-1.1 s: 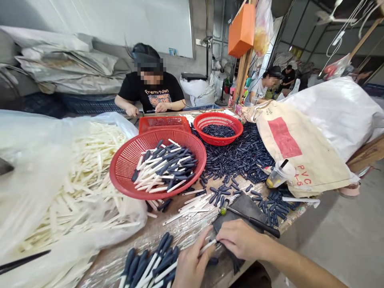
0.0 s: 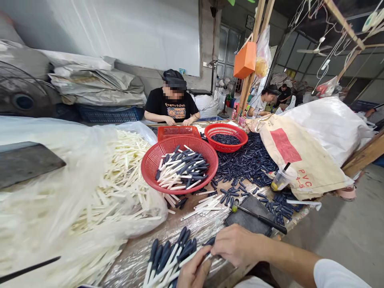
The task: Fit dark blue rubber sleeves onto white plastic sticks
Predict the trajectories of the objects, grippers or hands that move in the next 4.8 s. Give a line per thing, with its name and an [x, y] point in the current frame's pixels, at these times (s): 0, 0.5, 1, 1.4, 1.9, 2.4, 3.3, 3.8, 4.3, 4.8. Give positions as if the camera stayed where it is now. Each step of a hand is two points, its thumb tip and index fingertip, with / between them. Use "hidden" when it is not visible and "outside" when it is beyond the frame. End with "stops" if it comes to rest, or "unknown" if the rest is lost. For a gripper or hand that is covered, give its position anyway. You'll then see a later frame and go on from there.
small hammer with yellow-green head and black handle: [258, 216] [258, 216] [258, 216] [258, 216] [258, 216] [258, 216] [258, 216] [251, 209] [268, 223] [267, 231]
white plastic stick: [208, 256] [235, 257] [221, 243] [219, 236] [216, 228] [214, 222] [238, 232] [234, 236] stops
dark blue sleeve half: hidden [240, 247] [223, 230] [244, 252] [217, 249] [217, 212] [245, 226] [239, 226] stops
dark blue sleeve half: hidden hidden hidden hidden hidden [235, 189] [246, 223] [239, 225] stops
right hand: [217, 256]/[214, 257] [245, 227]/[241, 229] [237, 186]/[234, 187] [239, 186]/[237, 185] [247, 186]/[245, 186] [237, 189]/[235, 190] [244, 224]/[243, 225] [252, 210]/[251, 209] [260, 223]/[254, 214] [254, 233]/[247, 223]

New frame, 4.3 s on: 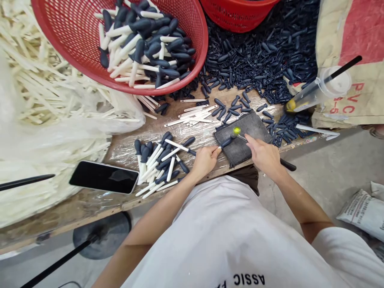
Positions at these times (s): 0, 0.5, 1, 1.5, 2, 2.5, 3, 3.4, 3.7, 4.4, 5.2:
small hammer with yellow-green head and black handle: [259, 147] [254, 155] [259, 150] [259, 146] [255, 132] stops
dark blue sleeve half: [226, 142] [227, 141] [225, 142] [225, 142] [192, 152] [192, 152] [192, 152] [192, 152] hidden hidden hidden
dark blue sleeve half: [226, 142] [227, 141] [225, 141] [225, 141] [192, 152] [192, 152] [192, 152] [192, 152] hidden hidden hidden
white plastic stick half: hidden hidden hidden hidden hidden [165, 129] [176, 131] [195, 130] [196, 127] [198, 130] [206, 137]
white plastic stick half: hidden hidden hidden hidden hidden hidden [180, 108] [195, 125] [201, 123] [200, 128] [206, 137]
left hand: [219, 149]/[220, 157] [219, 150]/[221, 156] [215, 151]/[219, 147] [215, 150]/[219, 148] [159, 152]/[164, 150] [162, 127]/[165, 128] [171, 125]/[175, 126] [191, 123]/[192, 121] [195, 123]/[197, 123] [197, 126]/[199, 125] [196, 138]/[201, 142]
right hand: [249, 145]/[246, 135] [239, 153]/[235, 141] [246, 147]/[243, 136] [248, 141]/[245, 132] [208, 122]/[209, 123] [179, 126]/[182, 128] [187, 107]/[182, 104] [201, 125]/[197, 129] [206, 128]/[202, 124] [205, 133]/[200, 129] [213, 136]/[212, 142]

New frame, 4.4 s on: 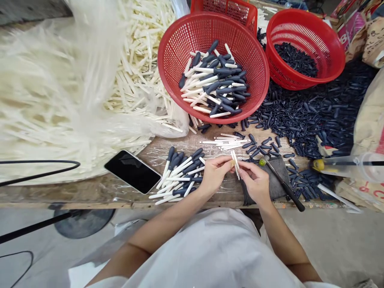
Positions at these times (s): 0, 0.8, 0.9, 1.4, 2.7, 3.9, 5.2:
small hammer with yellow-green head and black handle: [282, 182] [282, 182] [282, 182] [282, 182] [282, 182] [282, 182] [278, 209]
white plastic stick half: [235, 165] [238, 172] [237, 178] [229, 164] [217, 155] [237, 180] hidden
white plastic stick half: [237, 163] [238, 172] [237, 178] [229, 164] [217, 155] [237, 180] hidden
dark blue sleeve half: hidden hidden hidden hidden [221, 146] [246, 180] hidden
dark blue sleeve half: hidden hidden hidden hidden [242, 133] [247, 177] hidden
left hand: [236, 163]/[237, 161] [231, 171]/[232, 176] [235, 178]/[233, 182] [232, 168]/[232, 162] [222, 160]/[221, 151] [238, 183]/[242, 180] unknown
right hand: [240, 170]/[236, 163] [246, 175]/[242, 178] [243, 177]/[241, 184] [237, 127]/[236, 126] [240, 137]/[239, 134] [255, 177]/[251, 174] [260, 194]/[259, 180]

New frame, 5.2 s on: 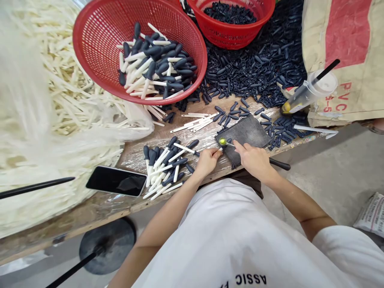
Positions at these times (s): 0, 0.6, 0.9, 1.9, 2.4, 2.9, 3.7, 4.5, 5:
small hammer with yellow-green head and black handle: [253, 154] [255, 148] [251, 142] [236, 131] stops
white plastic stick half: hidden [218, 150] [209, 151] hidden hidden hidden hidden hidden hidden
white plastic stick half: hidden [218, 150] [209, 151] hidden hidden hidden hidden hidden hidden
dark blue sleeve half: hidden [226, 145] [218, 146] [201, 149] [191, 152] [191, 152] hidden hidden hidden
dark blue sleeve half: hidden [226, 144] [218, 145] [201, 149] [191, 152] [191, 152] hidden hidden hidden
white plastic stick half: hidden hidden hidden [186, 145] [180, 138] [192, 138] [204, 144] [202, 143] [206, 141]
white plastic stick half: hidden hidden hidden hidden [191, 126] [195, 136] [204, 144] [202, 143] [206, 141]
dark blue sleeve half: hidden hidden hidden hidden hidden hidden hidden [212, 124] [211, 138]
right hand: [237, 151]/[234, 141] [246, 145]/[243, 136] [244, 136]/[243, 129] [192, 141]/[186, 147] [193, 128]/[190, 125] [195, 138]/[193, 136] [209, 143]/[212, 150] [219, 121]/[215, 123] [215, 136]/[213, 138]

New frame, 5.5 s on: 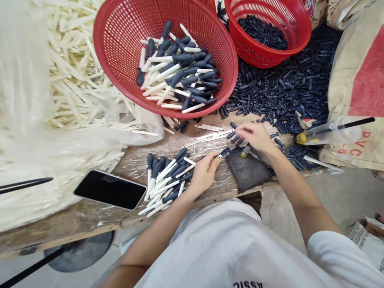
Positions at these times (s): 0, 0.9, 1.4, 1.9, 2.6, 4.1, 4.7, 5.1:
small hammer with yellow-green head and black handle: [258, 160] [258, 160] [258, 160] [272, 173] [268, 188] [267, 163] stops
white plastic stick half: [218, 158] [222, 164] [226, 174] [230, 172] [230, 171] [192, 166] hidden hidden
white plastic stick half: [218, 158] [222, 164] [226, 174] [230, 172] [230, 171] [192, 166] hidden hidden
dark blue sleeve half: [224, 152] [229, 160] [235, 171] [238, 167] [241, 166] [208, 174] stops
dark blue sleeve half: [234, 126] [231, 156] [236, 170] [238, 166] [241, 165] [208, 174] stops
white plastic stick half: hidden hidden hidden hidden hidden [206, 137] [204, 162] [205, 156]
white plastic stick half: hidden hidden hidden hidden hidden hidden [218, 134] [206, 148]
left hand: [220, 160]/[222, 160] [229, 164]/[230, 158] [232, 176]/[234, 170] [231, 174]/[230, 183] [230, 173]/[231, 181] [186, 170]/[190, 168] [202, 159]/[205, 159] [204, 154]/[205, 151]
right hand: [239, 132]/[236, 135] [233, 156]/[235, 153] [240, 171]/[237, 167] [261, 166]/[259, 160] [252, 179]/[248, 165] [214, 140]/[212, 141] [226, 131]/[225, 132] [213, 153]/[210, 151]

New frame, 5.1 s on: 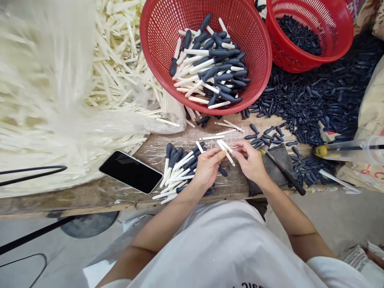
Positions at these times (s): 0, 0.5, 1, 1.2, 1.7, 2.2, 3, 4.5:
white plastic stick half: [226, 154] [233, 155] [233, 158] [234, 162] [240, 173] [233, 163] [239, 163] [240, 162]
white plastic stick half: [227, 146] [236, 154] [235, 157] [234, 162] [240, 173] [233, 163] [239, 163] [240, 162]
dark blue sleeve half: hidden hidden hidden hidden hidden [284, 124] [247, 161] [249, 159]
left hand: [227, 152]/[226, 149] [236, 156]/[234, 154] [237, 159]/[235, 164] [235, 163]/[238, 162] [238, 173]/[236, 177] [234, 165]/[236, 162] [243, 165]/[246, 164] [244, 164]/[247, 159]
right hand: [234, 152]/[230, 150] [239, 159]/[234, 154] [240, 163]/[233, 160] [241, 166]/[236, 164] [244, 173]/[242, 178] [290, 119]/[290, 121] [247, 159]/[247, 161] [253, 160]/[253, 151]

